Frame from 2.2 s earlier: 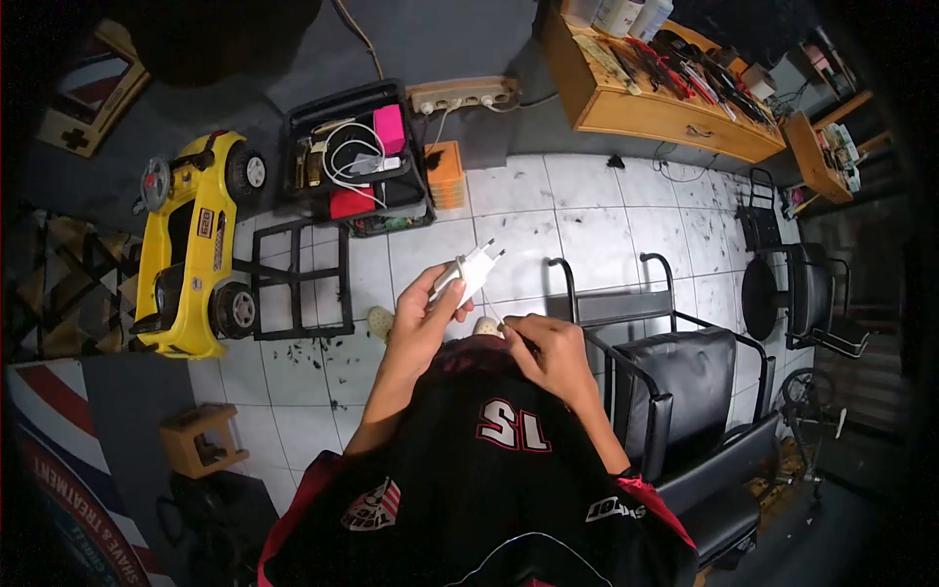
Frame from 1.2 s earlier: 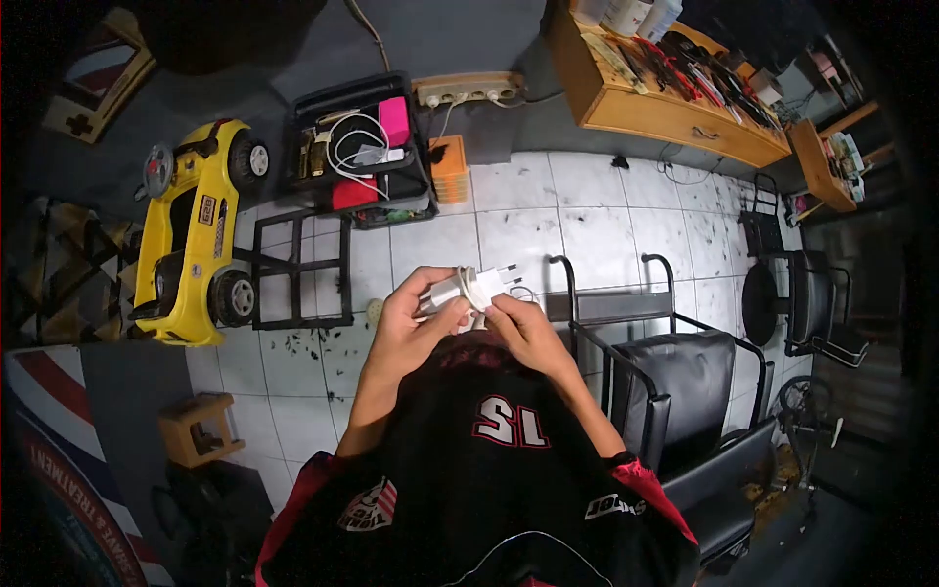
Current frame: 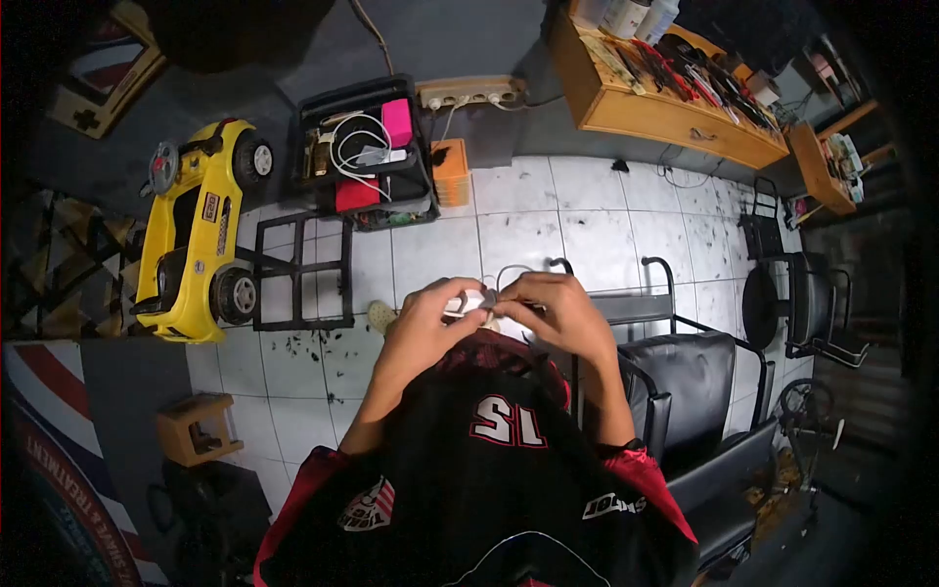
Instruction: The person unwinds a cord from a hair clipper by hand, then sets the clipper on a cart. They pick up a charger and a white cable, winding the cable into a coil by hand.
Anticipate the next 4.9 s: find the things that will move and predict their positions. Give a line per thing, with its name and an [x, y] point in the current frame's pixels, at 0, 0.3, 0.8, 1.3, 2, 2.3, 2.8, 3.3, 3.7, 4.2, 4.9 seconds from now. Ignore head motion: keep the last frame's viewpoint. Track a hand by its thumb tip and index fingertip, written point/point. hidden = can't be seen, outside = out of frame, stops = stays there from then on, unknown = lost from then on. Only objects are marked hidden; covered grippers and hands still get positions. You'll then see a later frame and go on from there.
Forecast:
white plug charger with wrapped cord: [484, 307] [494, 326] [450, 259] [494, 318] [460, 258] [493, 310] [491, 296] [488, 284] [498, 314] [459, 258] [473, 288]
left hand: [480, 311]/[478, 290] [474, 340]/[485, 313] [440, 270]/[437, 250] [479, 319]/[481, 300] [450, 268]/[446, 252] [486, 312]/[487, 289] [472, 300]/[480, 271] [478, 295]/[481, 265] [475, 314]/[485, 289] [452, 270]/[442, 246] [468, 300]/[473, 275]
right hand: [504, 306]/[506, 301] [502, 294]/[499, 283] [482, 338]/[480, 333] [501, 287]/[502, 284] [480, 326]/[482, 322] [504, 295]/[507, 289] [493, 288]/[487, 290] [507, 315]/[509, 301] [509, 287]/[503, 278] [469, 331]/[467, 321] [488, 309]/[490, 297]

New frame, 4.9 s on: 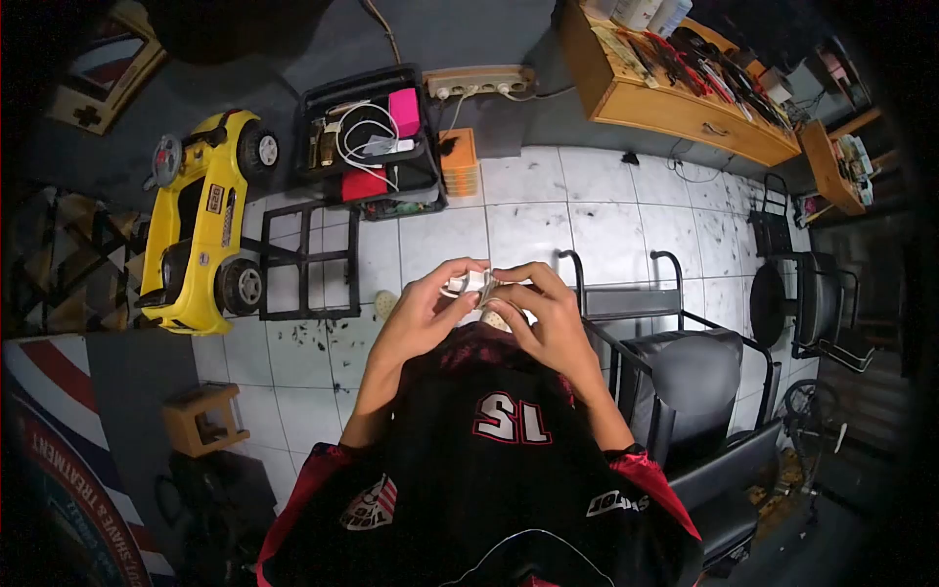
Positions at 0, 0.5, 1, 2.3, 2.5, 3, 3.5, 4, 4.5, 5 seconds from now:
white plug charger with wrapped cord: [481, 285] [498, 294] [496, 284] [477, 289] [475, 289] [483, 287] [478, 284] [473, 285] [468, 294] [466, 295]
left hand: [476, 297]/[481, 270] [483, 278]/[494, 264] [470, 263]/[483, 249] [485, 291]/[480, 271] [480, 287]/[473, 281] [481, 278]/[477, 285] [478, 277]/[472, 273] [470, 280]/[463, 266] [449, 271]/[455, 284] [463, 282]/[458, 285]
right hand: [496, 307]/[499, 294] [516, 275]/[517, 269] [520, 271]/[516, 263] [495, 297]/[497, 283] [503, 290]/[502, 276] [508, 293]/[509, 275] [501, 301]/[505, 284] [490, 308]/[500, 309] [495, 299]/[497, 286] [488, 302]/[492, 288]

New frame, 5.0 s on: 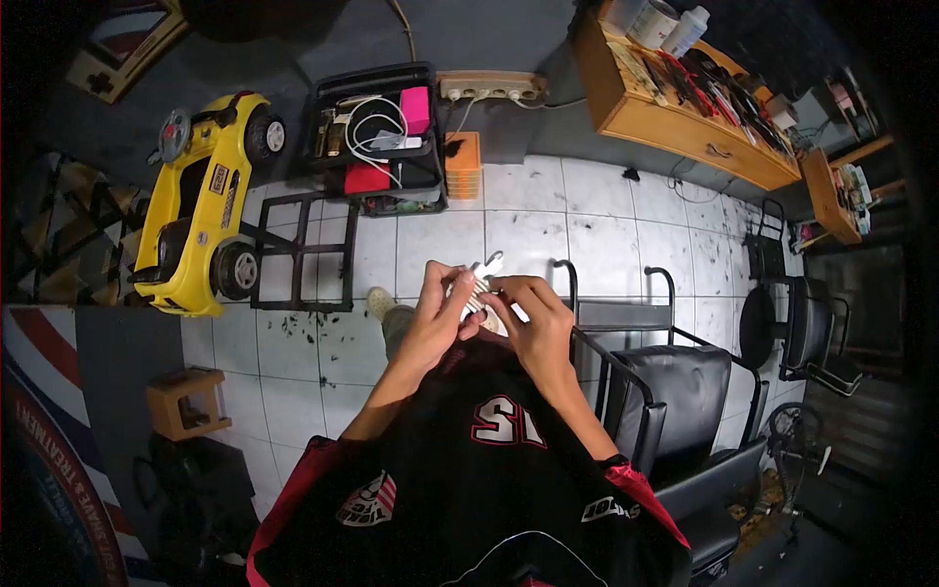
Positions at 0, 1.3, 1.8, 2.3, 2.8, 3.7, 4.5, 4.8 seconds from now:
white plug charger with wrapped cord: [471, 289] [488, 283] [497, 292] [487, 285] [497, 286] [491, 281] [504, 277] [495, 274]
left hand: [469, 276]/[463, 280] [496, 284]/[479, 279] [500, 289]/[490, 286] [496, 281]/[483, 279] [505, 288]/[494, 279] [490, 278]/[489, 261] [486, 265]/[495, 247] [474, 262]/[483, 250]
right hand: [492, 298]/[498, 284] [515, 290]/[519, 271] [517, 296]/[521, 284] [510, 297]/[514, 279] [522, 295]/[527, 279] [505, 297]/[508, 285] [513, 287]/[510, 305] [510, 287]/[509, 307]

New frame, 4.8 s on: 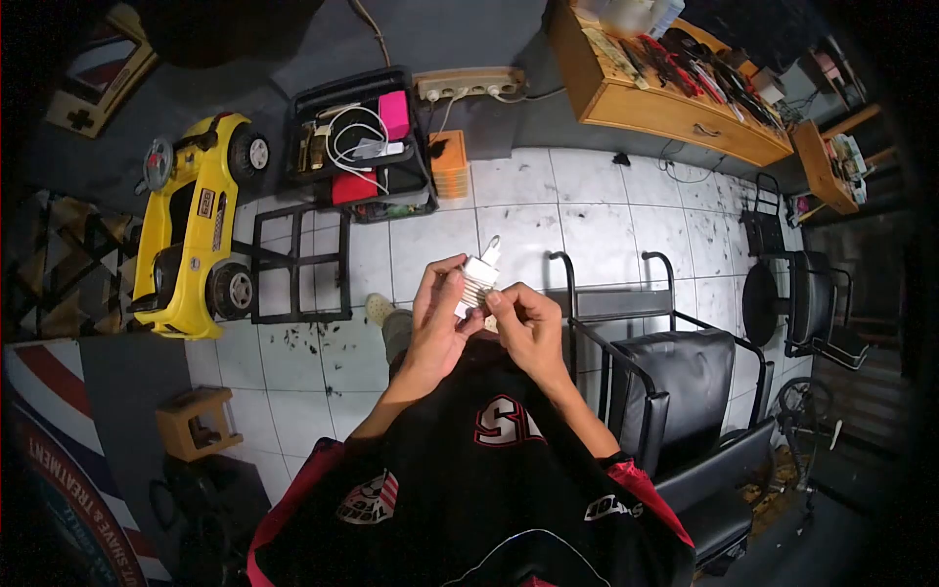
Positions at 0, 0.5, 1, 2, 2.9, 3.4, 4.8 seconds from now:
white plug charger with wrapped cord: [475, 283] [421, 279] [329, 248] [245, 210] [312, 141] [338, 146] [344, 142]
white USB cable: [357, 139] [357, 139] [357, 139] [357, 139] [358, 135] [370, 131] [344, 114]
left hand: [453, 272]/[463, 259] [386, 266]/[411, 250] [299, 244]/[314, 239] [232, 206]/[245, 201] [314, 130]/[315, 137] [334, 135]/[337, 146] [344, 132]/[347, 127]
right hand: [492, 296]/[493, 314] [446, 297]/[456, 290] [332, 276]/[344, 240] [242, 230]/[249, 207] [323, 147]/[342, 147] [340, 133]/[346, 136] [334, 121]/[333, 123]

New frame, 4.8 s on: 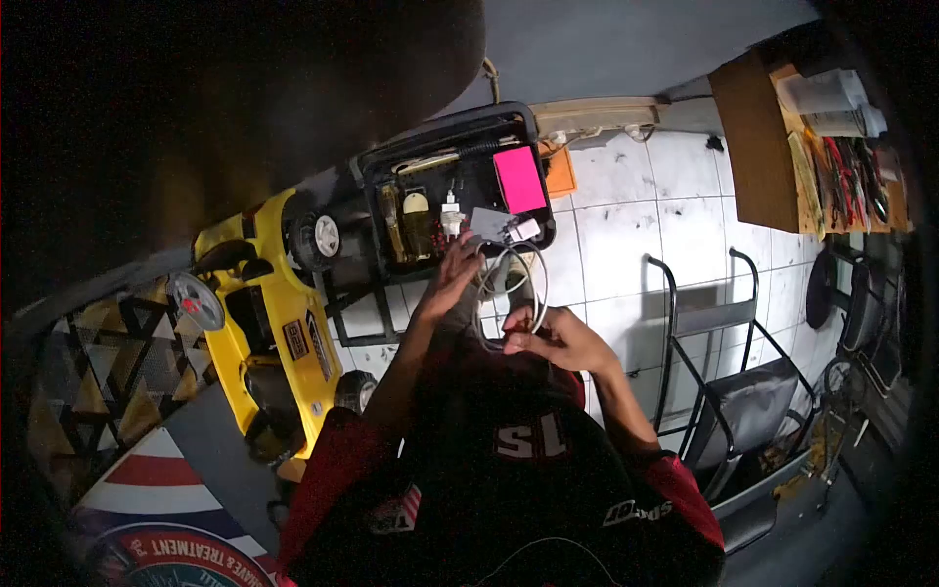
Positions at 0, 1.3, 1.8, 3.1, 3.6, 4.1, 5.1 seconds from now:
white USB cable: [511, 296] [535, 489] [574, 550] [557, 515] [552, 509] [480, 512] [462, 515]
left hand: [479, 256]/[472, 232] [455, 482]/[458, 470] [545, 539]/[556, 532] [524, 554]/[550, 550] [503, 534]/[547, 521] [430, 540]/[448, 549] [419, 532]/[439, 533]
right hand: [514, 338]/[506, 328] [622, 544]/[604, 535] outside/[565, 586] [578, 507]/[564, 510] [545, 529]/[553, 524] [551, 511]/[552, 502] [567, 510]/[566, 499]

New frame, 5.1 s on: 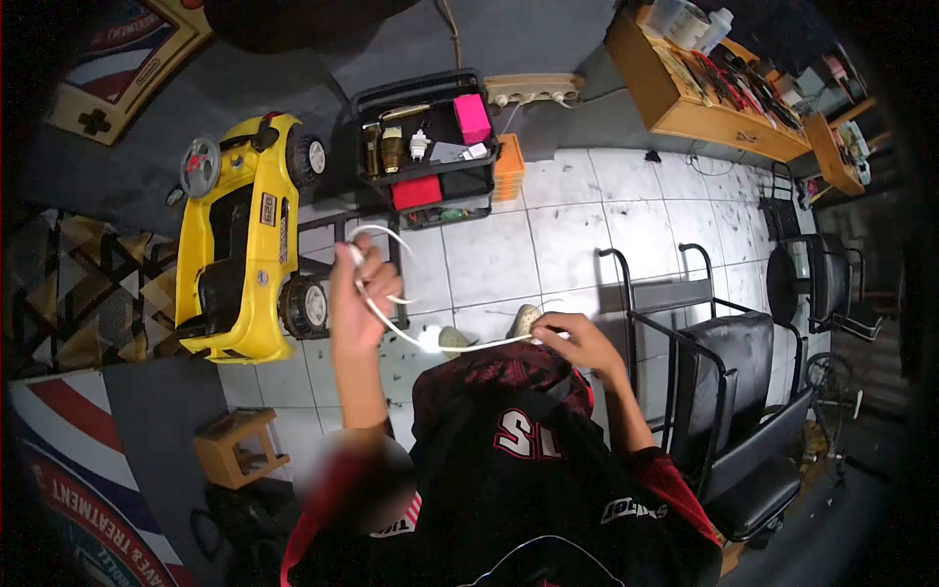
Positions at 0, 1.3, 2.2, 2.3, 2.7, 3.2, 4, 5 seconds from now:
white USB cable: [396, 301] [505, 288] [519, 344] [519, 331] [517, 318] [487, 283] [449, 274] [512, 243]
left hand: [339, 245]/[364, 245] [498, 307]/[497, 298] [501, 299]/[512, 327] [492, 283]/[496, 314] [481, 283]/[486, 317] [423, 250]/[447, 277] [388, 241]/[408, 257] [445, 238]/[465, 271]
right hand: [537, 334]/[533, 332] [534, 304]/[527, 303] [542, 324]/[535, 315] [541, 311]/[535, 315] [560, 288]/[549, 302] [559, 299]/[557, 288] [532, 302]/[532, 281] [568, 283]/[523, 268]

